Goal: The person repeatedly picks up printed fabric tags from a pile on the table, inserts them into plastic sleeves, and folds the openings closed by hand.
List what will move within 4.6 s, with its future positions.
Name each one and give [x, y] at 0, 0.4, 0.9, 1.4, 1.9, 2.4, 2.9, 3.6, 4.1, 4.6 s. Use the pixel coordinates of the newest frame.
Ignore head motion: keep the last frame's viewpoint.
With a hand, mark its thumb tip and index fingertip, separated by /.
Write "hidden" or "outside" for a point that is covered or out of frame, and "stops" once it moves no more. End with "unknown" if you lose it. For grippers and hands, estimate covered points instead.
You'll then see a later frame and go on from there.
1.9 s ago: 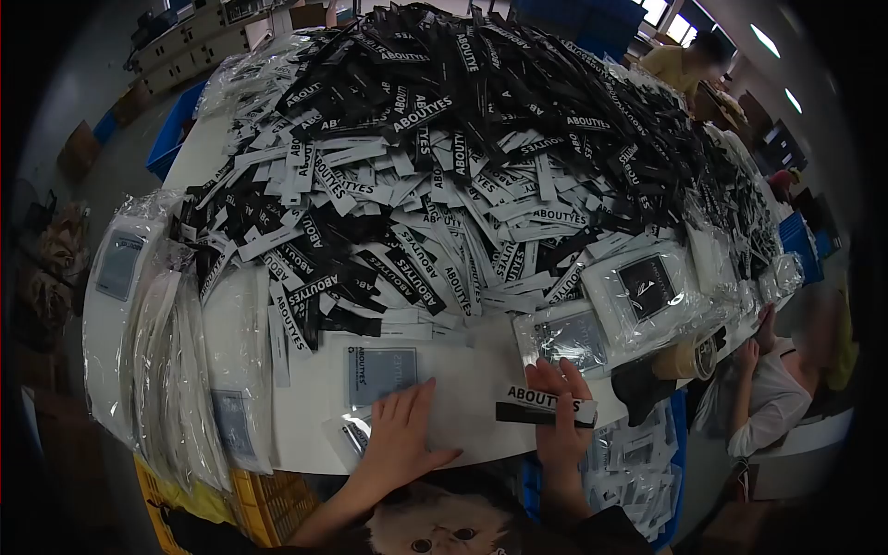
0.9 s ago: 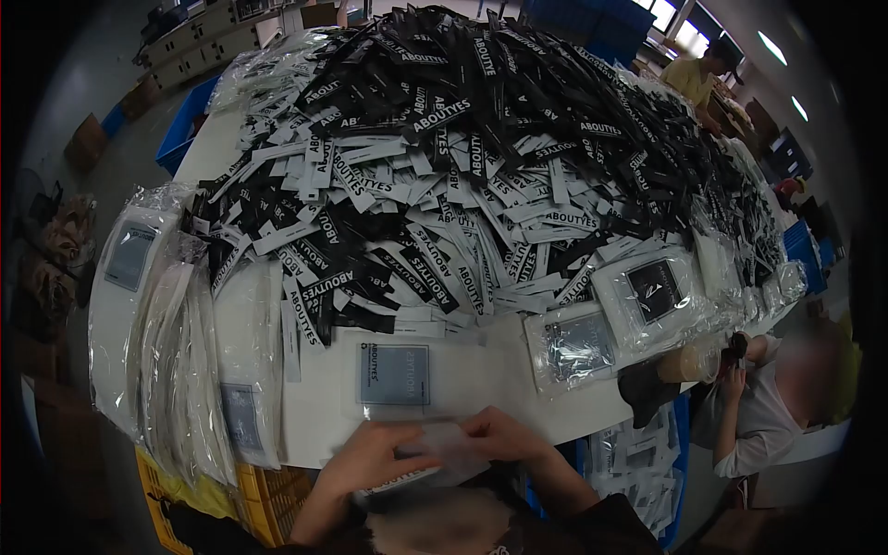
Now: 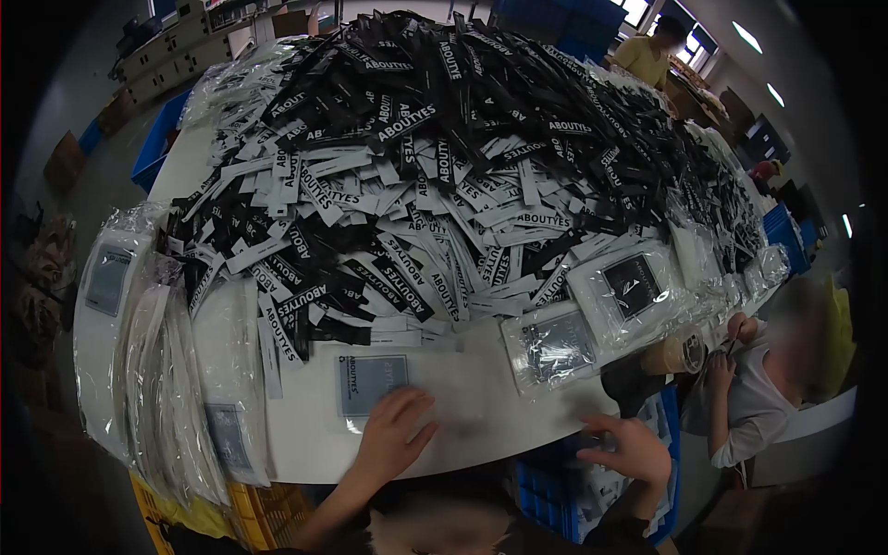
frosted plastic sleeve with grey label: [402, 384] [402, 384] [402, 384] [402, 384] [392, 382] [387, 422] [354, 434] [413, 435] [395, 440] [405, 467]
black and white ABOUTYES tag pair: hidden hidden [389, 275] [520, 383] [515, 416] [441, 433] [400, 446] [519, 410] [477, 414] [416, 454]
left hand: [437, 428]/[433, 403] [437, 427]/[426, 397] [435, 425]/[424, 396] [408, 404]/[407, 385] [396, 414]/[397, 399] [418, 457]/[404, 418] [398, 447]/[397, 437] [455, 455]/[421, 392] [458, 457]/[426, 395] [397, 429]/[398, 424]
right hand: [586, 447]/[590, 426] [449, 280]/[455, 265] [385, 288]/[399, 279] [503, 364]/[510, 359] [504, 403]/[504, 411] [424, 434]/[430, 428] [407, 446]/[389, 412] [484, 410]/[485, 396] [462, 408]/[448, 397] [457, 431]/[448, 424]

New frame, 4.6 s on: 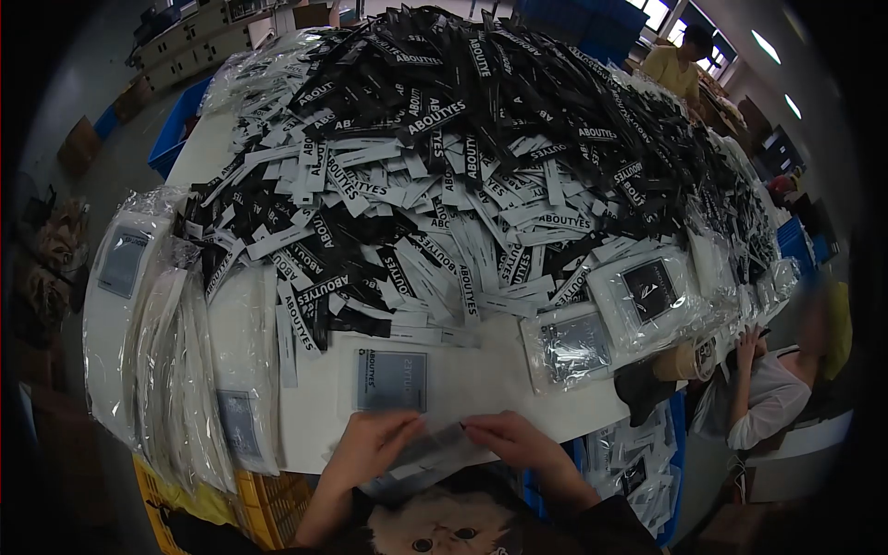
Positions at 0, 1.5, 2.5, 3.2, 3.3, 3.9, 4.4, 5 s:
frosted plastic sleeve with grey label: [420, 461] [534, 442] hidden hidden hidden hidden hidden hidden
black and white ABOUTYES tag pair: [431, 448] [539, 452] hidden hidden hidden hidden hidden hidden
frosted plastic sleeve with grey label: [418, 380] [418, 380] [414, 383] [419, 378] [408, 375] [403, 401] [379, 411] [421, 426]
black and white ABOUTYES tag pair: hidden hidden [410, 248] [537, 416] [531, 423] [457, 428] [429, 445] [510, 413]
left hand: [415, 422]/[415, 417] [469, 431]/[475, 422] [426, 404]/[426, 390] [423, 404]/[422, 390] [416, 408]/[415, 392] [424, 441]/[425, 418] [418, 439]/[417, 426] [474, 449]/[441, 387]
right hand: [474, 427]/[465, 419] [555, 442]/[552, 434] [392, 282]/[401, 271] [518, 393]/[518, 396] [517, 406]/[515, 412] [436, 438]/[440, 428] [441, 440]/[419, 405] [473, 427]/[471, 419]

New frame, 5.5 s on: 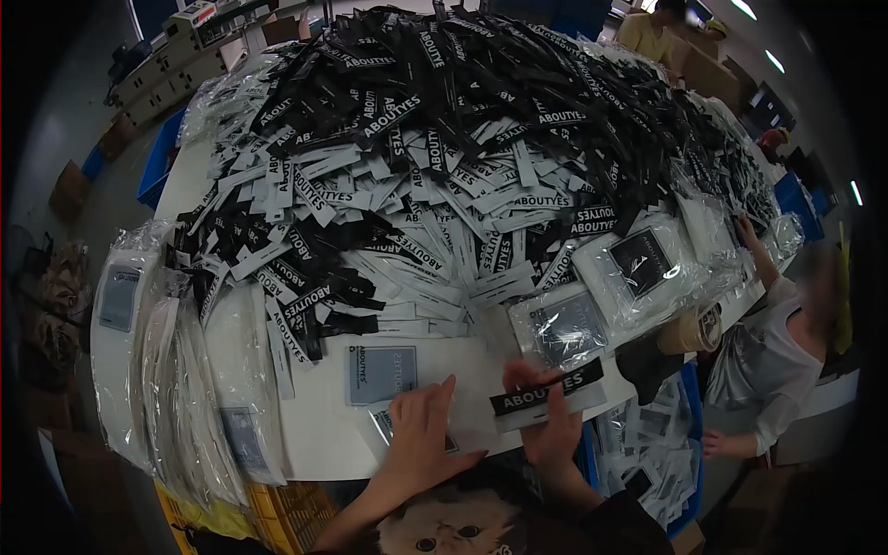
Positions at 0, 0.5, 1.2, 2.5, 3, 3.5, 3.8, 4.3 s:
frosted plastic sleeve with grey label: [427, 429] [413, 454] [428, 447] hidden hidden hidden hidden hidden
black and white ABOUTYES tag pair: [549, 397] [450, 419] [416, 461] hidden hidden hidden hidden hidden
frosted plastic sleeve with grey label: [411, 372] [411, 372] [411, 372] [411, 372] [411, 372] [411, 372] [400, 371] [402, 394]
black and white ABOUTYES tag pair: hidden hidden hidden hidden [582, 211] [526, 359] [520, 402] [453, 418]
left hand: [478, 452]/[452, 381] [408, 425]/[409, 416] [425, 433]/[420, 422] [446, 416]/[439, 385] [445, 415]/[438, 385] [439, 408]/[434, 383] [402, 413]/[401, 393] [425, 446]/[416, 417]
right hand: [559, 390]/[543, 376] [485, 397]/[480, 379] [449, 433]/[441, 426] [512, 282]/[510, 252] [577, 231]/[573, 223] [503, 349]/[508, 350] [507, 389]/[507, 398] [439, 436]/[439, 434]

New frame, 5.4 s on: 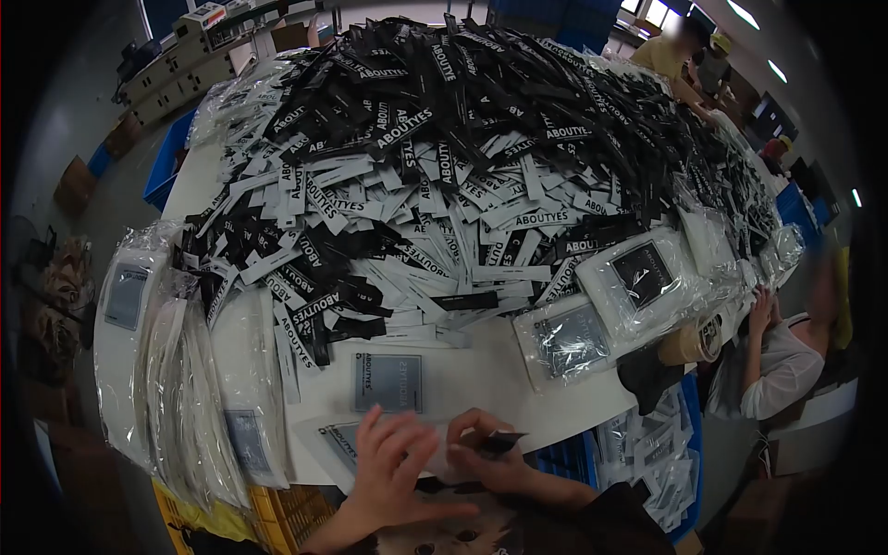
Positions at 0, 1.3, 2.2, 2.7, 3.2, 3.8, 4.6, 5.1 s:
frosted plastic sleeve with grey label: [386, 451] [419, 466] [461, 438] hidden hidden hidden hidden hidden
black and white ABOUTYES tag pair: [493, 445] [426, 458] [458, 452] hidden hidden hidden hidden hidden
frosted plastic sleeve with grey label: [415, 383] [415, 383] [415, 383] [415, 383] [415, 383] [417, 383] [397, 409] [396, 407]
black and white ABOUTYES tag pair: hidden hidden hidden [466, 312] [534, 308] [540, 417] [435, 438] [447, 444]
left hand: [456, 484]/[431, 436] [411, 441]/[413, 438] [444, 442]/[443, 429] [451, 423]/[446, 394] [448, 420]/[443, 393] [433, 419]/[431, 402] [417, 444]/[419, 428] [422, 448]/[419, 431]
right hand: [448, 460]/[445, 440] [466, 435]/[458, 435] [482, 433]/[478, 429] [493, 361]/[481, 339] [522, 315]/[520, 310] [526, 394]/[520, 395] [424, 451]/[423, 433] [441, 433]/[428, 399]

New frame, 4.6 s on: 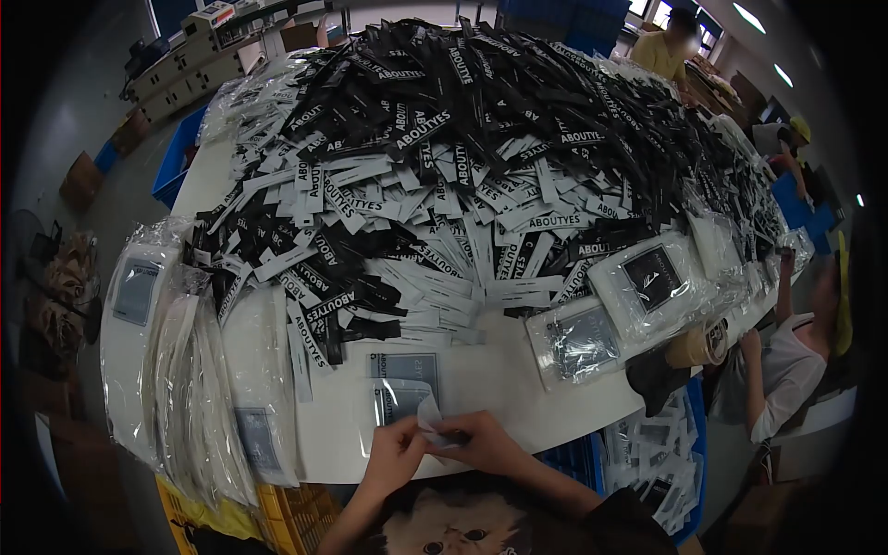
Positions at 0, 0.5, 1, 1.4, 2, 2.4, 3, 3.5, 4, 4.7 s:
frosted plastic sleeve with grey label: [412, 408] [412, 406] [442, 429] [438, 438] [391, 450] [426, 450] [423, 454] [421, 458] [508, 434] hidden
black and white ABOUTYES tag pair: [450, 437] [462, 443] [548, 401] [533, 410] [469, 429] [453, 439] [431, 462] [415, 479] [514, 448] hidden
left hand: [430, 443]/[432, 427] [435, 447]/[433, 430] [480, 454]/[446, 388] [471, 460]/[445, 391] [426, 452]/[405, 403] [390, 429]/[385, 417] [386, 451]/[385, 436] [415, 441]/[417, 428] [464, 434]/[461, 421] [455, 420]/[455, 395]
right hand: [438, 450]/[436, 431] [454, 432]/[444, 397] [502, 410]/[505, 402] [533, 389]/[510, 379] [444, 426]/[438, 414] [460, 419]/[458, 402] [452, 440]/[442, 433] [439, 437]/[430, 428] [523, 414]/[517, 415] [546, 348]/[539, 333]

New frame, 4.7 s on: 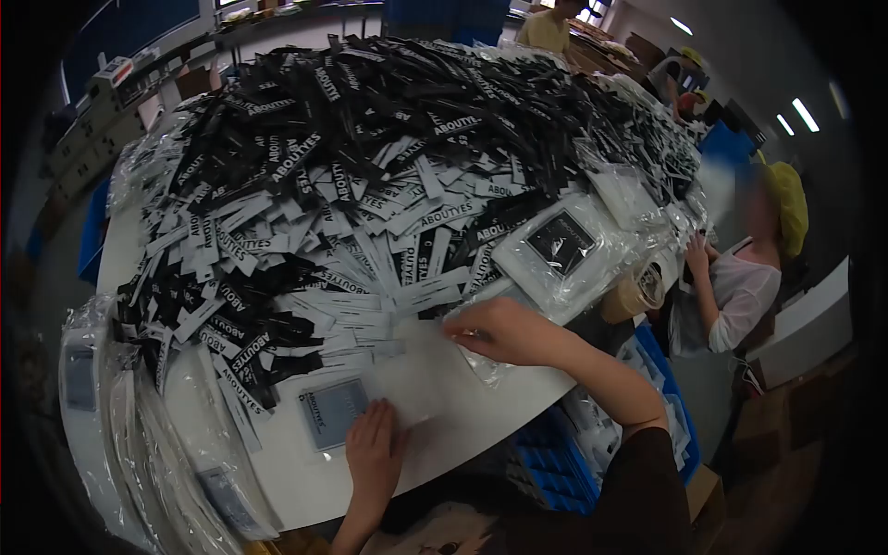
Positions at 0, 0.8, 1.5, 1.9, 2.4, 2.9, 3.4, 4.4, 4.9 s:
frosted plastic sleeve with grey label: [364, 405] [364, 405] [355, 409] [349, 404] [343, 441] [317, 455] [322, 447] [373, 482] [386, 479]
black and white ABOUTYES tag pair: hidden [287, 357] [450, 336] [488, 408] [398, 418] [367, 474] [396, 448] [402, 429] [384, 488]
left hand: [399, 434]/[390, 410] [398, 439]/[384, 411] [393, 435]/[380, 410] [362, 435]/[353, 414] [388, 476]/[376, 449] [351, 470]/[348, 457] [358, 477]/[331, 462] [376, 468]/[340, 432] [370, 479]/[371, 472]
right hand: [461, 342]/[451, 328] [301, 372]/[293, 352] [441, 313]/[436, 303] [469, 392]/[472, 393] [389, 449]/[392, 442] [370, 474]/[346, 443] [381, 458]/[377, 445] [389, 436]/[376, 421] [404, 468]/[398, 461]

